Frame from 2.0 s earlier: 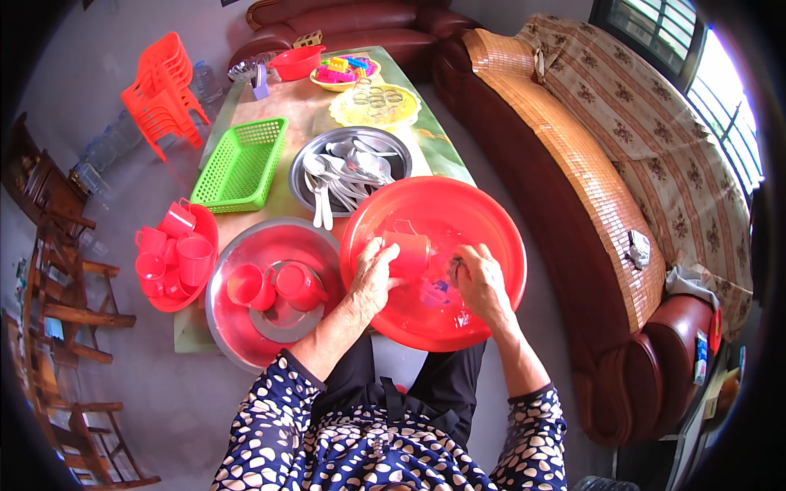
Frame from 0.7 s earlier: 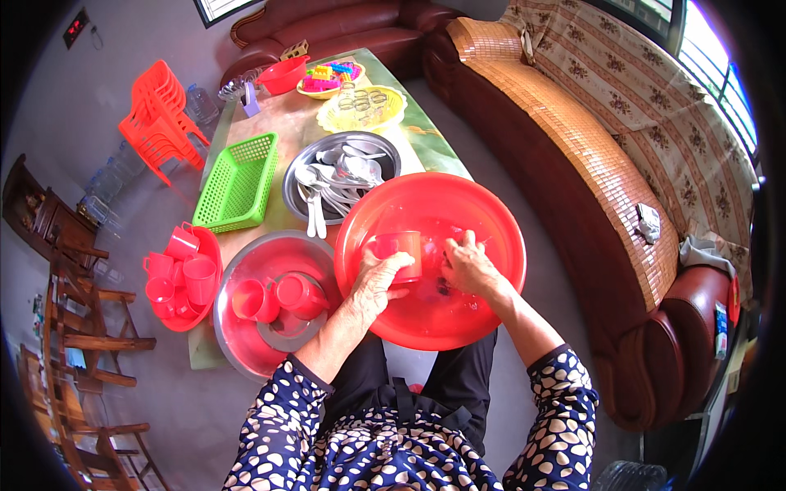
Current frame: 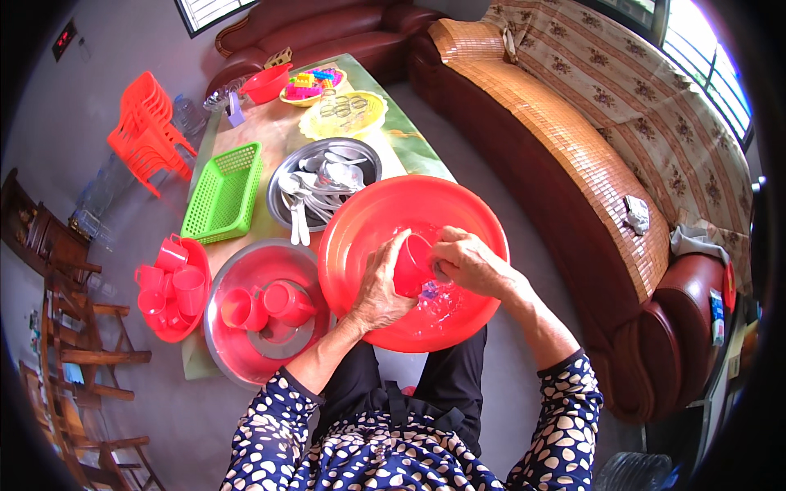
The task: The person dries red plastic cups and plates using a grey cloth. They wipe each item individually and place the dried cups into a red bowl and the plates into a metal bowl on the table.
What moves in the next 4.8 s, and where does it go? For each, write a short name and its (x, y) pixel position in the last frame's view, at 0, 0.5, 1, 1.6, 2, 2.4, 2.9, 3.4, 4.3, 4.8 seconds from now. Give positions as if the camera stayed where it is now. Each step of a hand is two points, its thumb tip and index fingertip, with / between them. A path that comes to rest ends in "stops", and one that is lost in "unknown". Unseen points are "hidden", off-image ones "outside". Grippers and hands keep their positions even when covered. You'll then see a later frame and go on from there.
red plastic cup: (411, 264) (412, 269) (412, 271) (412, 270) (410, 267) (392, 266) (407, 270) (400, 256) (409, 268) (409, 231)
grey dishcloth: (440, 270) (430, 265) (431, 245) (418, 243) (435, 267) (431, 269) (403, 230) (401, 262) (405, 247) (438, 276)
left hand: (420, 292)/(408, 230) (419, 293)/(411, 235) (412, 297)/(401, 235) (418, 294)/(399, 238) (423, 293)/(409, 236) (390, 253)/(386, 249) (390, 238)/(413, 241) (379, 237)/(409, 240) (398, 237)/(414, 241) (377, 220)/(381, 229)
right hand: (443, 264)/(431, 260) (428, 265)/(426, 264) (440, 228)/(430, 230) (418, 232)/(411, 237) (444, 267)/(435, 263) (446, 277)/(444, 265) (409, 235)/(411, 223) (420, 282)/(415, 279) (418, 245)/(405, 231) (436, 261)/(435, 259)

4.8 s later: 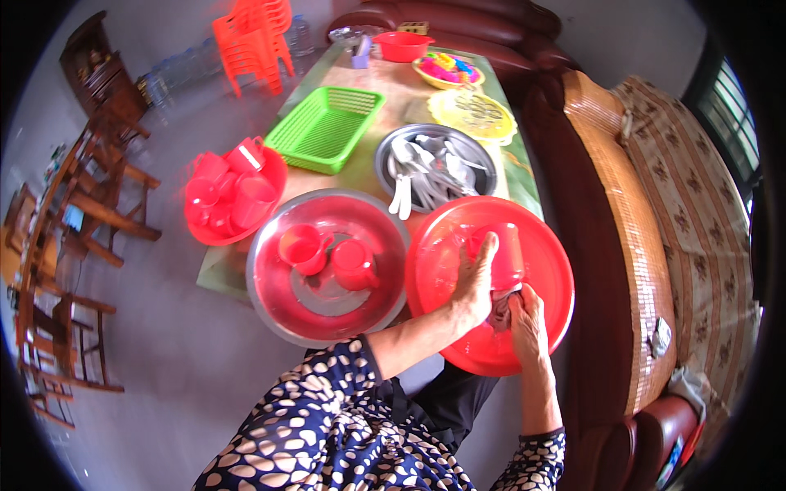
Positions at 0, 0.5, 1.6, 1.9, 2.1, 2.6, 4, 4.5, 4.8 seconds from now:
red plastic cup: (502, 257) (499, 269) (328, 294) (328, 291) (325, 297) stops
grey dishcloth: (502, 308) (509, 321) (485, 326) (479, 325) (486, 309) (498, 298) (505, 264) (489, 269) (478, 291)
left hand: (488, 233)/(470, 239) (511, 288)/(490, 236) (338, 326)/(324, 264) (340, 314)/(323, 269) (379, 321)/(378, 290) (484, 256)/(460, 259) (498, 240)/(513, 252) (484, 253)/(488, 258) (480, 257)/(479, 263)
right hand: (509, 294)/(507, 291) (507, 327)/(515, 311) (510, 320)/(515, 309) (501, 316)/(496, 308) (511, 298)/(512, 282) (505, 288)/(500, 288) (506, 255)/(501, 252) (487, 310)/(488, 275) (486, 303)/(486, 287)

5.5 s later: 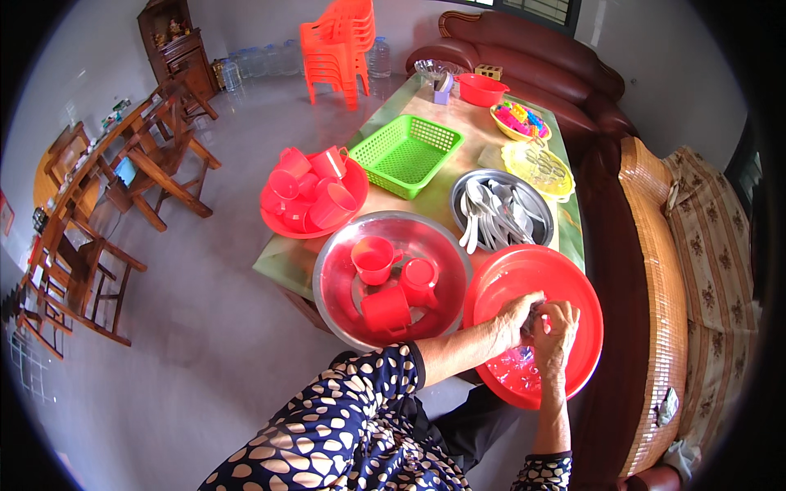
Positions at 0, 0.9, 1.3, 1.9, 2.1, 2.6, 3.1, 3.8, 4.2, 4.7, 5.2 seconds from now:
grey dishcloth: (534, 323) (538, 309) (536, 307) hidden hidden hidden (563, 323) (558, 321) (545, 325) (528, 331) (544, 302)
left hand: (538, 291)/(542, 301) (524, 259)/(556, 304) (543, 274)/(560, 299) (571, 280)/(565, 308) (573, 286)/(563, 310) (557, 304)/(556, 317) (539, 322)/(543, 325) (553, 300)/(554, 318) (538, 302)/(537, 319) (535, 302)/(530, 319) (518, 275)/(520, 275)
right hand: (539, 319)/(539, 312) (536, 305)/(544, 285) (536, 303)/(541, 293) (542, 293)/(542, 307) (532, 304)/(537, 314) (533, 314)/(529, 310) (545, 316)/(554, 318) (579, 295)/(560, 316) (558, 300)/(543, 318) (546, 301)/(528, 320) (539, 300)/(550, 290)

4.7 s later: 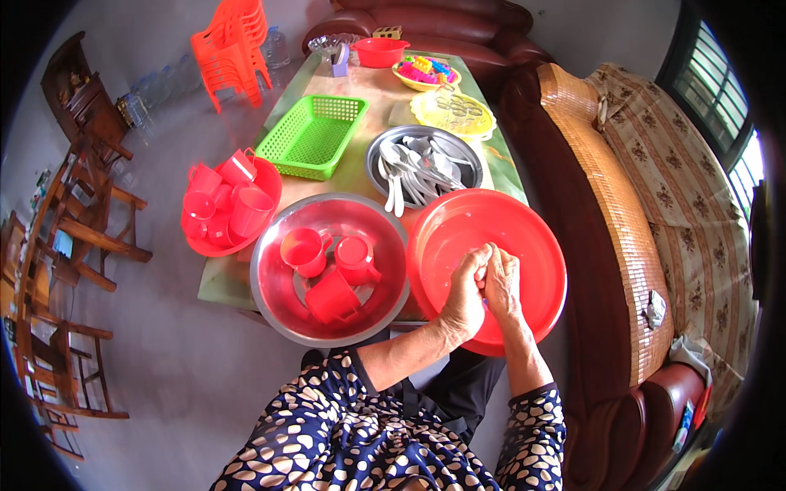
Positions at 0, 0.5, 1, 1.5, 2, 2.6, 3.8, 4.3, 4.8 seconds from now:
grey dishcloth: (481, 277) (488, 243) (445, 253) (449, 257) (472, 261) (516, 266) (613, 316) (593, 236) (472, 174)
left hand: (479, 248)/(479, 266) (453, 225)/(456, 225) (438, 223)/(456, 230) (457, 236)/(477, 233) (483, 256)/(480, 244) (499, 243)/(518, 247) (600, 283)/(582, 286) (589, 199)/(588, 195) (481, 166)/(478, 160)
right hand: (492, 243)/(479, 267) (484, 243)/(492, 230) (455, 270)/(471, 242) (461, 244)/(469, 229) (500, 255)/(497, 255) (513, 295)/(540, 275) (645, 332)/(655, 313) (616, 298)/(615, 292) (634, 317)/(640, 306)

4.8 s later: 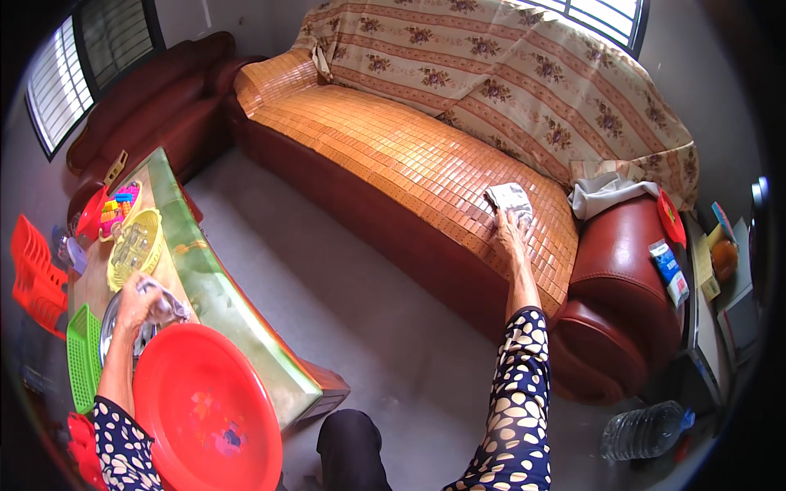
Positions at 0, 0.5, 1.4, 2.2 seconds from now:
light grey towel: (511, 203) (487, 285) outside (302, 470)
left hand: (159, 294)/(155, 289) (162, 300)/(155, 285) outside/(298, 490) (237, 473)/(239, 456)
right hand: (497, 232)/(495, 213) (506, 286)/(495, 282) outside/(311, 483) (293, 420)/(294, 383)

